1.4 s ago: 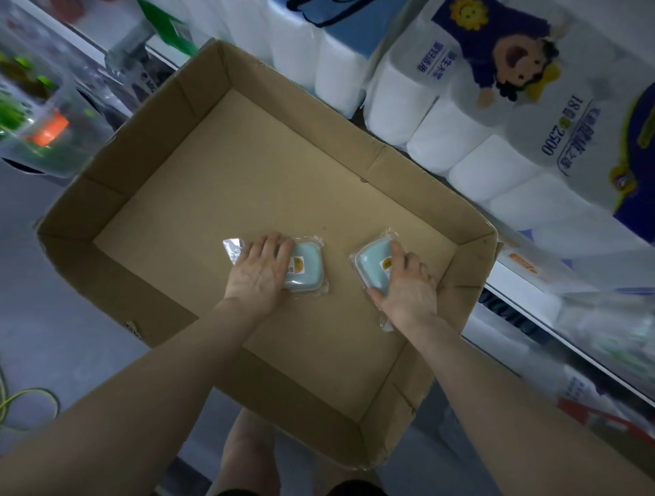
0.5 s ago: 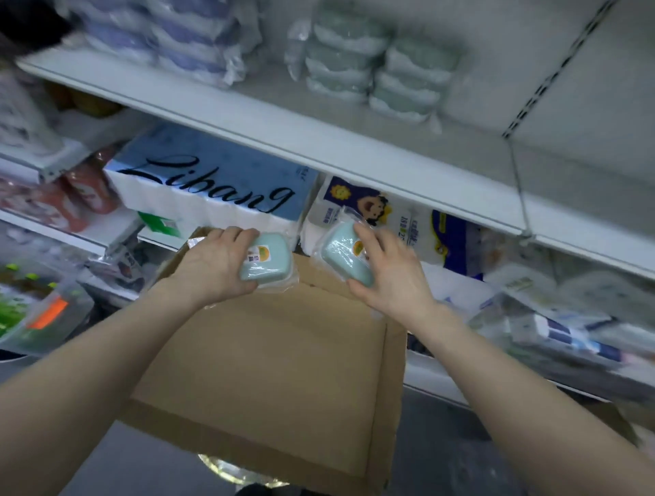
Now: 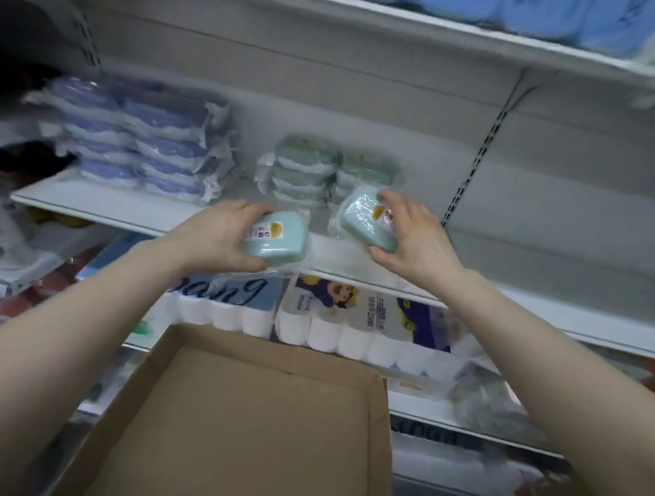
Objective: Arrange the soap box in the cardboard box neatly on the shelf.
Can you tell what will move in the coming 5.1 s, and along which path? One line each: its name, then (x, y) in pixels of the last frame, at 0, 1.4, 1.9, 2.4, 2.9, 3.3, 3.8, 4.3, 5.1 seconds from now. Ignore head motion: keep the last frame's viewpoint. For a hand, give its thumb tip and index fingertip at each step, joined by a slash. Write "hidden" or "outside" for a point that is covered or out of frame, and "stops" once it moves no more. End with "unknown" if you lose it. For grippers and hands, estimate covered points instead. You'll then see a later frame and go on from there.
mint green wrapped soap box: (272, 238) (321, 132) (318, 131) (316, 136) stops
mint green wrapped soap box: (372, 220) (372, 145) (368, 144) (372, 149) stops
left hand: (265, 268)/(268, 210) (311, 163)/(318, 132) (298, 161)/(317, 126) (314, 186)/(325, 151) (371, 268)/(383, 232) (503, 384)/(519, 347) outside outside outside
right hand: (372, 249)/(381, 197) (363, 186)/(375, 145) (364, 181)/(373, 138) (378, 188)/(389, 150) (440, 281)/(457, 241) (587, 425)/(609, 384) outside outside outside

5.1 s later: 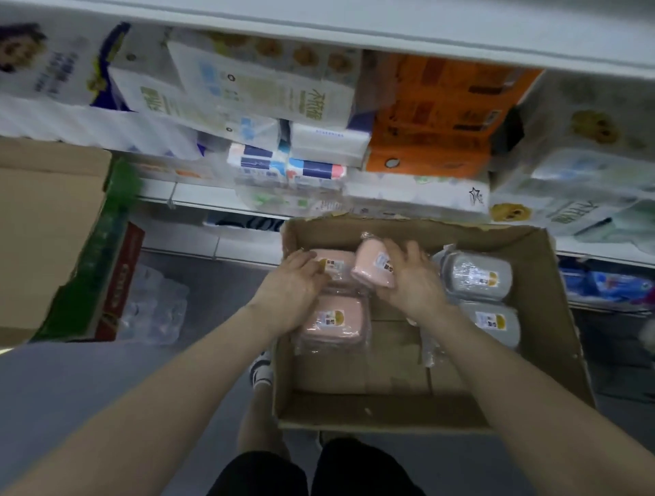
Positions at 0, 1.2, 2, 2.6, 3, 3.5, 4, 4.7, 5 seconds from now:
pink wrapped soap box: (334, 318) (138, 119) outside outside outside outside outside outside outside
pink wrapped soap box: (379, 264) (292, 56) outside outside outside outside outside outside outside
left hand: (315, 300)/(327, 277) (174, 166)/(109, 61) outside outside outside outside outside outside (195, 138)/(209, 108)
right hand: (375, 289)/(389, 239) (281, 108)/outside outside outside outside outside outside (149, 5)/outside (289, 163)/(303, 116)

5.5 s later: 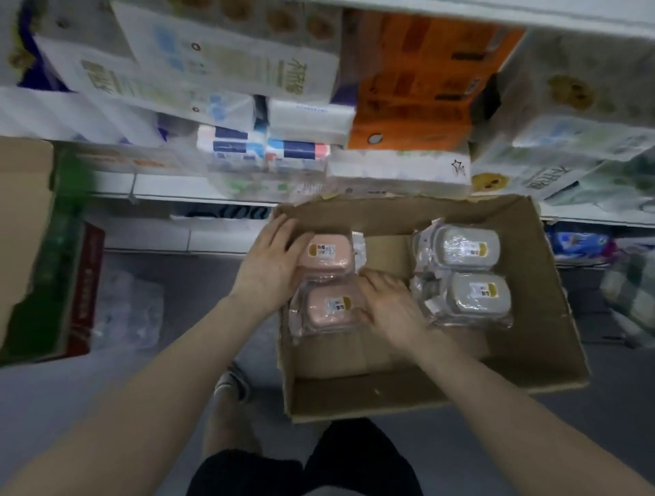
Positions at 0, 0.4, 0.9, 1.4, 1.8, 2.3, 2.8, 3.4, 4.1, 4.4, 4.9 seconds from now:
pink wrapped soap box: (326, 253) (326, 253) (330, 259) (331, 285) (322, 277) (327, 273) (337, 245) (134, 167) outside outside outside
pink wrapped soap box: (334, 306) (341, 303) (403, 260) (393, 265) (381, 285) (372, 281) (404, 246) (300, 139) outside outside outside
left hand: (298, 271)/(303, 236) (293, 268)/(298, 239) (329, 267)/(333, 230) (328, 304)/(343, 276) (344, 296)/(307, 259) (340, 295)/(311, 252) (346, 273)/(314, 208) (161, 217)/(99, 104) outside outside outside
right hand: (357, 316)/(354, 278) (347, 331)/(343, 281) (399, 281)/(417, 246) (388, 264)/(407, 250) (393, 293)/(384, 252) (386, 306)/(368, 269) (402, 277)/(419, 230) (272, 180)/(337, 79) outside outside outside

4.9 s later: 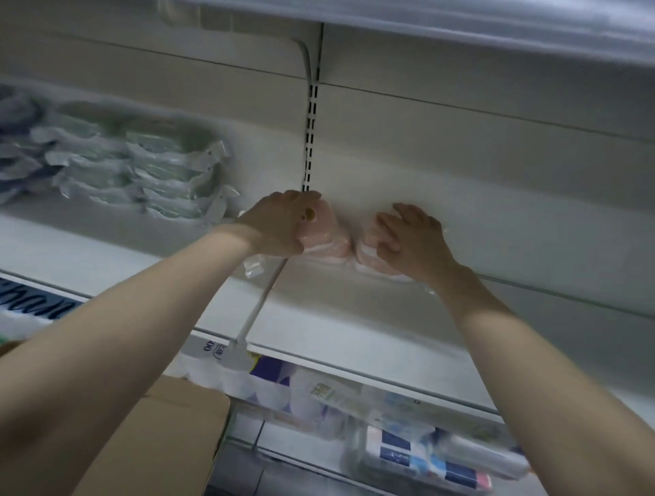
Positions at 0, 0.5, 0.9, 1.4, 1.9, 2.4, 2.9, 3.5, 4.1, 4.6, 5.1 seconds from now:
pink wrapped soap box: (310, 225) (327, 222) stops
left hand: (292, 245)/(318, 197) (312, 233)/(333, 218) (306, 244)/(331, 217) (316, 297)/(328, 263) outside/(375, 474) outside outside outside outside outside outside
right hand: (384, 247)/(385, 226) (380, 263)/(395, 230) (376, 261)/(393, 229) (388, 310)/(401, 270) outside outside outside outside outside outside outside

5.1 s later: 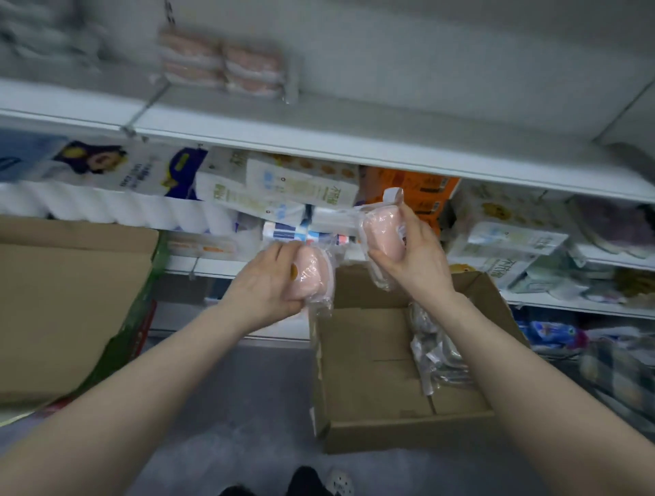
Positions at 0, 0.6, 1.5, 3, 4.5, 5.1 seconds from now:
pink wrapped soap box: (307, 273) (159, 180) (162, 100) (194, 18) stops
pink wrapped soap box: (384, 233) (272, 147) (241, 114) (248, 26) (257, 36) (257, 36)
left hand: (302, 304)/(299, 246) (159, 215)/(149, 154) (168, 113)/(161, 78) (192, 29)/(194, 3) (239, 120)/(246, 85) (378, 255)/(391, 230)
right hand: (371, 247)/(406, 202) (255, 148)/(287, 123) (255, 107)/(239, 87) (252, 44)/(254, 21) (294, 127)/(304, 91) (453, 271)/(469, 245)

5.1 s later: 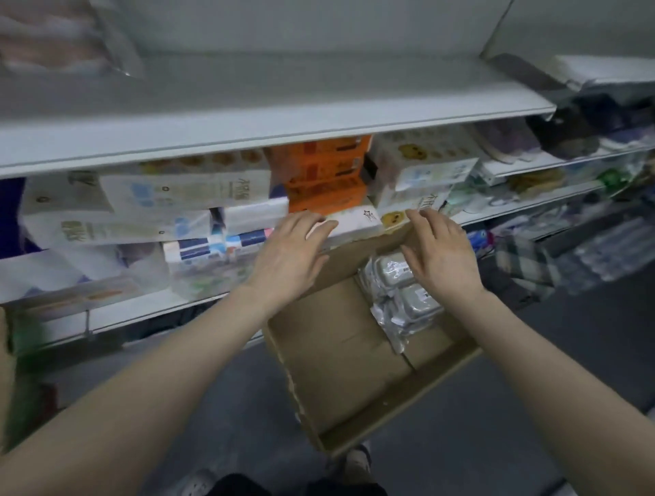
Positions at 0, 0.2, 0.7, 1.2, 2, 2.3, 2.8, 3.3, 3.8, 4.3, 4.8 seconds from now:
grey wrapped soap box: (395, 269) (395, 269) (404, 266) (381, 269) (343, 263) (310, 196) (249, 125) (238, 95) (229, 88) (242, 56) (244, 49)
grey wrapped soap box: (419, 300) (419, 300) (422, 298) (416, 301) (421, 238) (405, 155) (337, 92) (322, 91) (318, 99) (313, 46) (297, 48)
left hand: (324, 256)/(329, 222) (365, 281)/(366, 251) (399, 284)/(396, 256) (387, 286)/(369, 248) (356, 287)/(321, 244) (322, 228)/(285, 171) (265, 151)/(227, 96) (243, 98)/(226, 76) (234, 109)/(211, 57) (239, 67)/(230, 32) (233, 63)/(238, 35)
right hand: (407, 245)/(415, 212) (447, 275)/(439, 245) (450, 310)/(434, 283) (435, 318)/(416, 283) (421, 260)/(426, 213) (405, 178)/(415, 128) (334, 92)/(333, 74) (342, 89)/(313, 55) (336, 115)/(308, 76) (315, 70)/(318, 22) (305, 60)/(297, 37)

